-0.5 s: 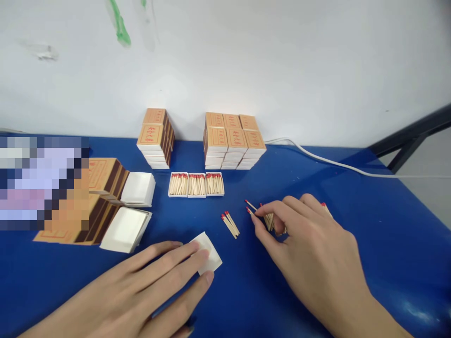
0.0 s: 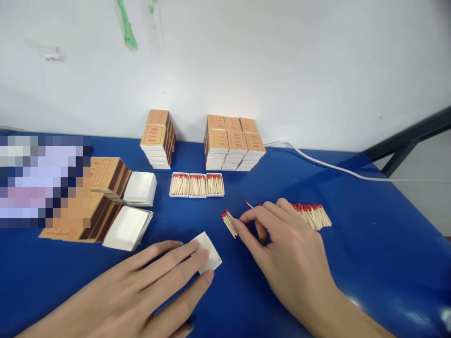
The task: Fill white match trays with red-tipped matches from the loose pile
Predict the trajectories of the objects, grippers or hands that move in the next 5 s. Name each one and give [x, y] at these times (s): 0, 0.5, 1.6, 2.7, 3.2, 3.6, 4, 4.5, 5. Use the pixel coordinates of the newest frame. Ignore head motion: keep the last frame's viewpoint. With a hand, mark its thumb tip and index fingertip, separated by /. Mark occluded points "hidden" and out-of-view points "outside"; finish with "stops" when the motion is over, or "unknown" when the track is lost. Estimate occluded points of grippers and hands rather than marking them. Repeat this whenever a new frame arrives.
pair of red-tipped matches: hidden hidden hidden [252, 228] [249, 223] [250, 220] [239, 213] [239, 218] [240, 224]
left hand: [192, 319]/[213, 277] [194, 317]/[213, 275] [189, 305]/[213, 275] [186, 304]/[213, 274] [182, 303]/[213, 274] [186, 301]/[215, 272] [186, 304]/[214, 275] [192, 315]/[213, 276] [187, 306]/[212, 275]
right hand: [236, 215]/[247, 229] [248, 209]/[255, 219] [265, 209]/[269, 213] [268, 214]/[276, 224] [266, 223]/[267, 231] [257, 222]/[263, 231] [245, 216]/[253, 227] [244, 219]/[254, 234] [247, 226]/[258, 239]

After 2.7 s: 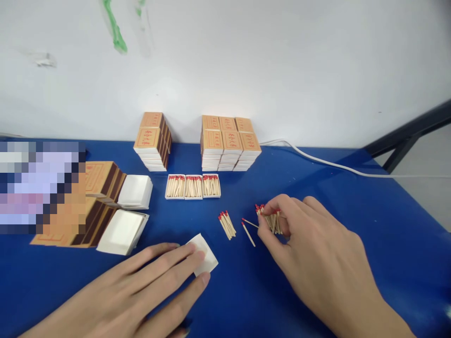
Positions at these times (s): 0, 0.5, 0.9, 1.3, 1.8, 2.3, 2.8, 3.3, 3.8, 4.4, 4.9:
pair of red-tipped matches: [249, 229] [246, 224] [246, 220] [236, 213] [236, 219] [236, 225] [235, 220] [234, 223] hidden hidden hidden
left hand: [181, 307]/[209, 277] [178, 306]/[209, 277] [181, 305]/[211, 275] [182, 308]/[209, 277] [187, 319]/[209, 279] [182, 310]/[208, 277] [186, 316]/[210, 280] stops
right hand: [265, 215]/[273, 225] [263, 224]/[264, 232] [254, 223]/[260, 231] [242, 216]/[250, 228] [240, 220]/[251, 235] [244, 227]/[255, 240] [241, 226]/[250, 237] [239, 217]/[241, 221] [238, 219]/[236, 216] [222, 220]/[240, 233] [230, 220]/[245, 236]

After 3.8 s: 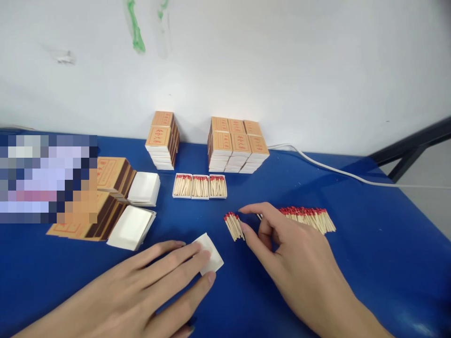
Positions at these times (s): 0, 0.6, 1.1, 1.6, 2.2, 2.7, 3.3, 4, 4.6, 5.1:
left hand: [195, 316]/[216, 278] [190, 312]/[213, 278] [193, 314]/[214, 278] [190, 310]/[215, 274] [189, 313]/[216, 277] [188, 301]/[219, 273] [186, 306]/[215, 276] [185, 302]/[218, 276] [189, 313]/[214, 279] [196, 314]/[215, 276]
right hand: [245, 221]/[242, 217] [228, 221]/[246, 234] [236, 221]/[251, 237] [277, 216]/[274, 216] [262, 216]/[269, 228] [254, 219]/[253, 225] [275, 215]/[273, 216] [260, 211]/[268, 220] [264, 210]/[257, 212] [273, 214]/[260, 222]

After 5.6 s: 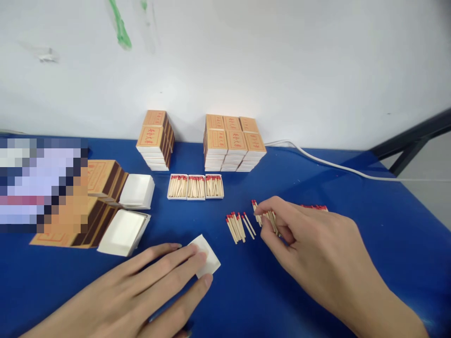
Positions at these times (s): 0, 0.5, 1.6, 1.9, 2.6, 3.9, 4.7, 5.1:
few red-tipped matches: [256, 211] [256, 211] [253, 211] [251, 210] [250, 211] [246, 221] hidden hidden
left hand: [190, 323]/[212, 281] [195, 324]/[212, 280] [185, 315]/[211, 281] [185, 313]/[212, 280] [186, 317]/[211, 281] [187, 320]/[212, 279] [185, 316]/[212, 281] [187, 314]/[212, 278]
right hand: [272, 215]/[262, 220] [257, 218]/[262, 229] [262, 210]/[267, 216] [265, 210]/[265, 219] [256, 212]/[261, 216] [267, 209]/[270, 215] [266, 209]/[272, 216] [268, 211]/[273, 221]

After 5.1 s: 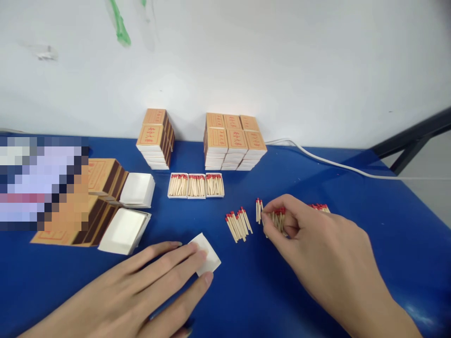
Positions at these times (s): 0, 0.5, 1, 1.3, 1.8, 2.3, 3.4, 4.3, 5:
few red-tipped matches: [259, 210] [259, 210] [259, 210] [259, 210] [259, 210] [259, 210] [252, 212] [252, 217] hidden
right hand: [269, 210]/[274, 219] [269, 215]/[272, 223] [266, 215]/[271, 224] [269, 213]/[272, 223] [266, 217]/[269, 225] [265, 212]/[270, 219] [259, 216]/[265, 225] [262, 215]/[269, 229] [228, 220]/[258, 228]

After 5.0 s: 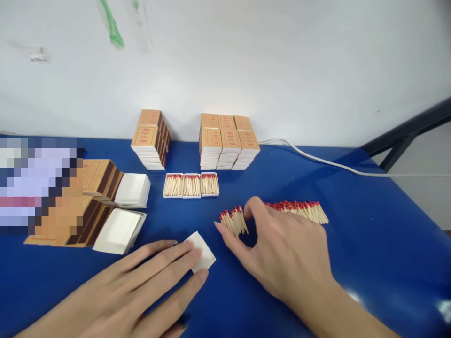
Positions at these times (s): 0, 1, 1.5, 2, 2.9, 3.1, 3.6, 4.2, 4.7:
right hand: [222, 218]/[252, 226] [262, 205]/[266, 209] [249, 206]/[253, 215] [247, 206]/[253, 220] [241, 211]/[247, 221] [244, 211]/[251, 222] [244, 211]/[246, 219] [269, 215]/[264, 211] [265, 211]/[267, 215]

